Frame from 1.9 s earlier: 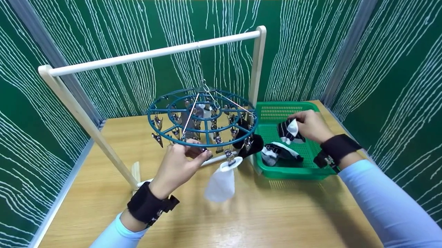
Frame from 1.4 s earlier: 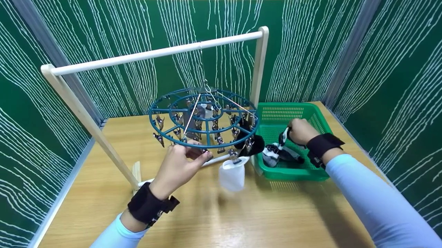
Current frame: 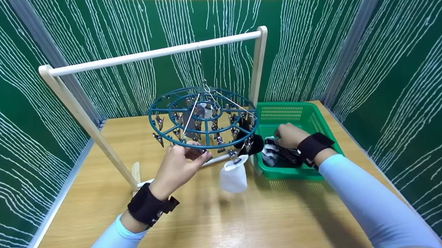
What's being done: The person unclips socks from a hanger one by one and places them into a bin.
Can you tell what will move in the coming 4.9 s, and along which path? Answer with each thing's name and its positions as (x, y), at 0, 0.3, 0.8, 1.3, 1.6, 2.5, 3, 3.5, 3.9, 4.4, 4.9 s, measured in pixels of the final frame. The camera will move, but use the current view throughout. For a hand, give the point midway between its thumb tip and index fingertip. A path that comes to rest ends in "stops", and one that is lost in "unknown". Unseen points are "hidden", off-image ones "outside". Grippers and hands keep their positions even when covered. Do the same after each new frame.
left hand: (218, 152) (218, 152) (216, 151) (211, 152) (205, 153) (191, 139) (196, 146) (220, 155) stops
right hand: (287, 140) (277, 123) (265, 120) (263, 125) (264, 122) (261, 126) (259, 128) (258, 129) (258, 131) (262, 133) (256, 160)

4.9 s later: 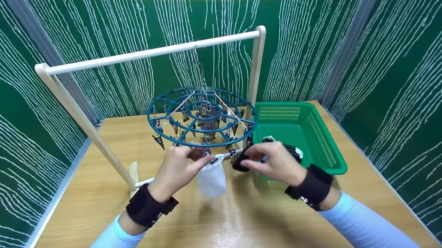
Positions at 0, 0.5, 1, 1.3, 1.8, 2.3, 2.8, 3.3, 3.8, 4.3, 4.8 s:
white sock: (212, 178) (216, 177) (213, 173) (214, 174) (222, 191) (239, 181) (259, 158) (277, 135) (290, 122) (292, 133) (274, 147)
left hand: (220, 155) (221, 155) (219, 153) (218, 154) (216, 153) (214, 153) (214, 152) stops
right hand: (253, 159) (232, 175) (225, 175) (228, 174) (233, 178) (246, 171) (268, 147) (288, 123) (302, 112) (303, 124) (286, 143)

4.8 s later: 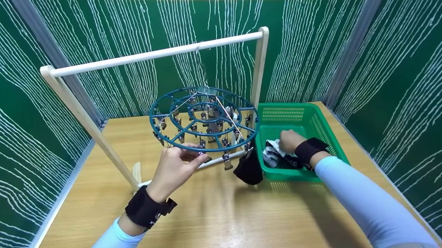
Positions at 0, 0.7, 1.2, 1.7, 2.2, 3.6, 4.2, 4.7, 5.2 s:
left hand: (214, 152) (212, 151) (212, 149) (207, 149) (200, 149) (209, 148) (197, 146) (199, 148) (218, 159)
right hand: (290, 144) (291, 149) (282, 133) (269, 121) (261, 130) (251, 137) stops

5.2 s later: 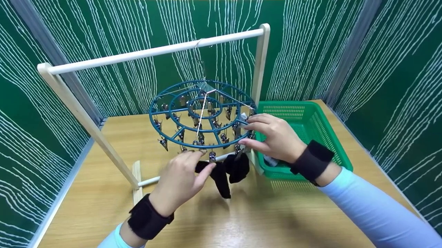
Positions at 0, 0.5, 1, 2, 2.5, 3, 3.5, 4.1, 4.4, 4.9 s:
black sock: (218, 176) (218, 176) (218, 176) (218, 176) (224, 174) (225, 173) (224, 181) (249, 174) (266, 162) (285, 135)
left hand: (218, 157) (226, 158) (227, 160) (226, 157) (226, 157) (224, 158) (224, 160) (222, 159) stops
right hand: (250, 135) (250, 135) (255, 135) (245, 175) (235, 181) (234, 172) (240, 175) (260, 166) (274, 152) (295, 126)

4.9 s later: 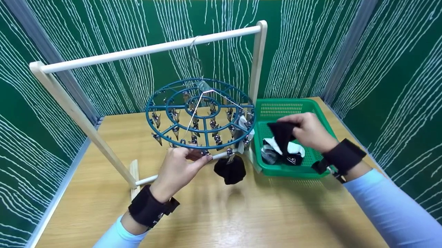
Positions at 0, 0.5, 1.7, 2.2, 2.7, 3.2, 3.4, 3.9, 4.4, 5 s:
black sock: (282, 134) (290, 129) (282, 156) (286, 155) stops
left hand: (219, 155) (218, 156) (218, 155) (217, 154) (213, 152) (208, 151) (207, 150) (199, 153) (214, 159) (224, 155)
right hand: (292, 124) (302, 118) (288, 145) (279, 137) (269, 117) (261, 122) (259, 124) (258, 129) (255, 131) (252, 132)

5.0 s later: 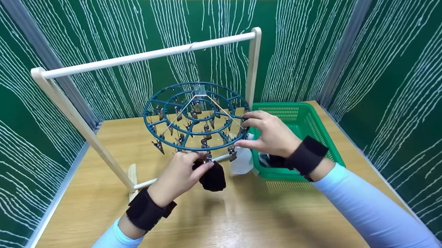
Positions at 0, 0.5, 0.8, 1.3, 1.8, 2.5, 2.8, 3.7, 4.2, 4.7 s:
black sock: (213, 177) (213, 177) (213, 177) (213, 177) (213, 173) (215, 174) (216, 174) (243, 173) (272, 144) (280, 123)
right hand: (248, 135) (252, 133) (259, 137) (248, 161) (229, 176) (226, 179) (227, 179) (256, 166) (281, 134) (289, 116)

